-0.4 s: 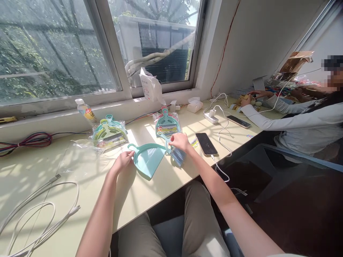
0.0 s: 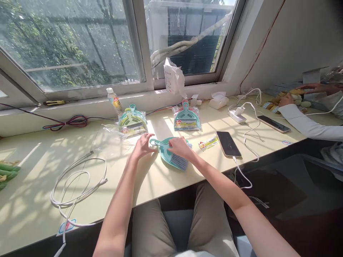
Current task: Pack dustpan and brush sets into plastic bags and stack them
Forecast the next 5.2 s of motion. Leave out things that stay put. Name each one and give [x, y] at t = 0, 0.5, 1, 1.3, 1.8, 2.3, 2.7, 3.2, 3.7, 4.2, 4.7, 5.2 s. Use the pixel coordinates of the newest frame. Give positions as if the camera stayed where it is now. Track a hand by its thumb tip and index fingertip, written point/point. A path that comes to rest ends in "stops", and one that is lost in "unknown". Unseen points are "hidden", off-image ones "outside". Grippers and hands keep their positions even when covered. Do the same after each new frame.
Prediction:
teal dustpan: [170, 151] [176, 149] [169, 139] [162, 135] [156, 132] [150, 130] [153, 130] [159, 132] [158, 134] [158, 131] [161, 131] [162, 127]
teal hand brush: [173, 156] [173, 154] [165, 144] [161, 137] [157, 134] [150, 132] [153, 131] [159, 133] [159, 135] [159, 132] [161, 131] [163, 128]
yellow printed label card: [208, 143] [208, 143] [208, 143] [211, 142] [176, 180] [158, 125] [158, 132] [164, 132] [164, 134] [164, 131] [165, 131] [169, 127]
clear plastic bag: [115, 133] [115, 133] [115, 133] [115, 133] [115, 133] [115, 133] [115, 133] [115, 133] [115, 133] [117, 127] [123, 113] [122, 115]
left hand: [155, 148]/[155, 139] [156, 146]/[162, 146] unknown
right hand: [170, 148]/[170, 148] [166, 146]/[167, 146] [167, 132]/[166, 132] [195, 150]/[196, 143] [181, 185]/[170, 187] [162, 134]/[154, 131] [161, 138]/[157, 130] [166, 135]/[168, 132] [165, 137]/[167, 133] [165, 135]/[168, 132] [166, 134]/[169, 131] [168, 133]/[171, 130]

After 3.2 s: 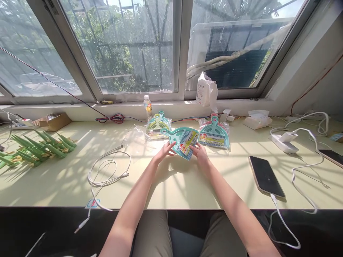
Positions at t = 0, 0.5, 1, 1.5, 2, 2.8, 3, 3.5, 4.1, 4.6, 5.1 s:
yellow printed label card: [188, 142] [188, 145] [190, 142] [191, 141] [195, 139] [195, 142] [190, 144] [183, 146] [189, 143] stops
clear plastic bag: [142, 138] [142, 138] [151, 132] [160, 123] [159, 126] [158, 136] [154, 134] [155, 128] [158, 124] [168, 128] [178, 129]
left hand: [176, 143]/[178, 144] [150, 145]/[153, 143] [156, 143]/[161, 135] [160, 143]/[167, 132] [162, 138]/[142, 132] [163, 143]/[165, 145] [156, 140]/[157, 142] [157, 137]/[159, 136] [158, 133]/[160, 128] [170, 138]/[176, 136] [172, 137]/[178, 136]

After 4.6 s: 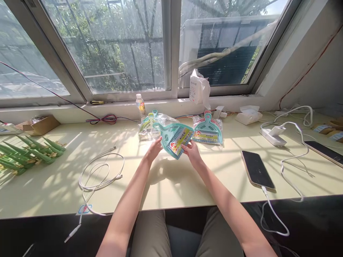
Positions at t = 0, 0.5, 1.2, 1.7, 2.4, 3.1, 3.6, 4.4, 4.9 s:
teal dustpan: [176, 138] [177, 136] [181, 135] [185, 135] [174, 147] [171, 149] [171, 148] [187, 137] [186, 137]
teal hand brush: [176, 138] [177, 136] [181, 136] [185, 136] [174, 149] [172, 150] [171, 149] [187, 138] [186, 138]
yellow printed label card: [181, 141] [183, 139] [185, 139] [190, 141] [178, 153] [178, 152] [177, 150] [192, 142] [190, 141]
clear plastic bag: [160, 127] [170, 128] [178, 131] [183, 133] [169, 151] [167, 152] [169, 150] [187, 138] [187, 140]
left hand: [163, 137]/[169, 135] [165, 136]/[171, 135] [177, 144]/[170, 133] [185, 149]/[176, 137] [178, 148]/[179, 142] [177, 144]/[180, 142] [175, 146]/[180, 138] [171, 136]/[162, 133] [180, 141]/[180, 140]
right hand: [180, 144]/[184, 140] [181, 143]/[186, 140] [183, 143]/[189, 140] [190, 139]/[196, 137] [178, 146]/[183, 141] [177, 146]/[181, 143] [175, 149]/[179, 143] [193, 141]/[199, 140] [192, 140]/[199, 139]

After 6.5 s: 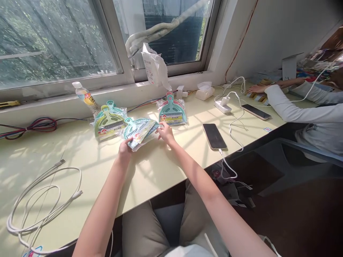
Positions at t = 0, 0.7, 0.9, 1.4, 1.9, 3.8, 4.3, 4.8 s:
teal dustpan: [140, 132] [138, 132] [141, 134] [143, 129] [148, 123] [171, 103] [172, 110] [156, 100]
teal hand brush: [140, 133] [138, 132] [141, 135] [143, 131] [148, 125] [171, 104] [172, 111] [157, 101]
yellow printed label card: [143, 134] [141, 133] [143, 137] [147, 134] [151, 129] [173, 111] [174, 119] [159, 108]
clear plastic bag: [141, 133] [139, 132] [141, 135] [144, 131] [149, 126] [171, 105] [172, 113] [157, 102]
stack of bagged teal and pink dustpan sets: [172, 111] [172, 111] [172, 111] [172, 111] [172, 111] [172, 111] [170, 101] [153, 94]
left hand: [135, 138]/[134, 133] [131, 141]/[132, 135] [132, 139]/[134, 136] [139, 146]/[140, 137] [147, 142]/[131, 123] [166, 111]/[161, 108] [165, 121]/[160, 116] unknown
right hand: [157, 129]/[157, 125] [157, 134]/[156, 121] [154, 129]/[156, 132] [154, 127]/[155, 125] [158, 127]/[162, 121] [178, 107]/[179, 105] [180, 116]/[181, 112] [163, 106]/[164, 99]

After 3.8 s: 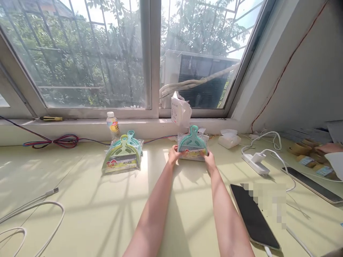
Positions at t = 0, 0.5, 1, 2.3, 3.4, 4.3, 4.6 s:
teal dustpan: [192, 144] [193, 155] [177, 138] stops
teal hand brush: [192, 146] [194, 156] [177, 139] [176, 140] stops
yellow printed label card: [193, 153] [193, 166] [178, 146] stops
clear plastic bag: [192, 147] [193, 158] [177, 140] stops
stack of bagged teal and pink dustpan sets: [194, 138] [194, 144] [176, 131] [175, 134] stops
lime green dustpan: [123, 155] [123, 155] [123, 155] [123, 155] [131, 183] [144, 168] [145, 169]
lime green brush with grey bristles: [123, 156] [123, 156] [123, 156] [123, 156] [131, 184] [145, 169] [146, 169]
yellow printed label card: [122, 163] [122, 163] [122, 163] [122, 163] [132, 190] [149, 180] [151, 180]
clear plastic bag: [123, 157] [123, 157] [123, 157] [123, 157] [131, 183] [143, 172] [142, 171]
left hand: [185, 153]/[180, 147] [184, 166]/[178, 158] unknown
right hand: [200, 151]/[200, 148] [203, 165]/[204, 158] [183, 146]/[185, 138] [186, 143]/[190, 138] [156, 176]/[157, 174] [155, 172]/[163, 171] [153, 172]/[161, 169]

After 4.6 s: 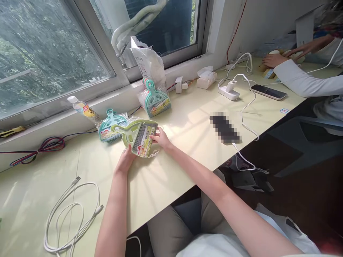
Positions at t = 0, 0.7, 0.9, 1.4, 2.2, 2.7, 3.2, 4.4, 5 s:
lime green dustpan: [138, 136] [138, 134] [139, 131] [141, 144] [149, 149] [149, 148] [149, 147] [161, 141] [153, 141]
lime green brush with grey bristles: [139, 136] [139, 134] [140, 131] [141, 144] [146, 157] [170, 132] hidden [162, 145] [152, 146]
yellow printed label card: [146, 141] [147, 139] [149, 137] [155, 144] [193, 129] stops
clear plastic bag: [138, 139] [115, 142] [106, 143] [94, 160] stops
right hand: [146, 136]/[152, 131] [148, 133]/[152, 129] [149, 132]/[152, 127] [155, 136]/[153, 134] [138, 150]/[141, 147] [162, 124]/[162, 124] unknown

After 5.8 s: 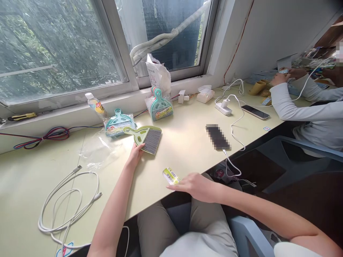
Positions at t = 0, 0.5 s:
yellow printed label card: [171, 177] [147, 135]
right hand: [182, 182]/[167, 183] [149, 142]/[144, 138]

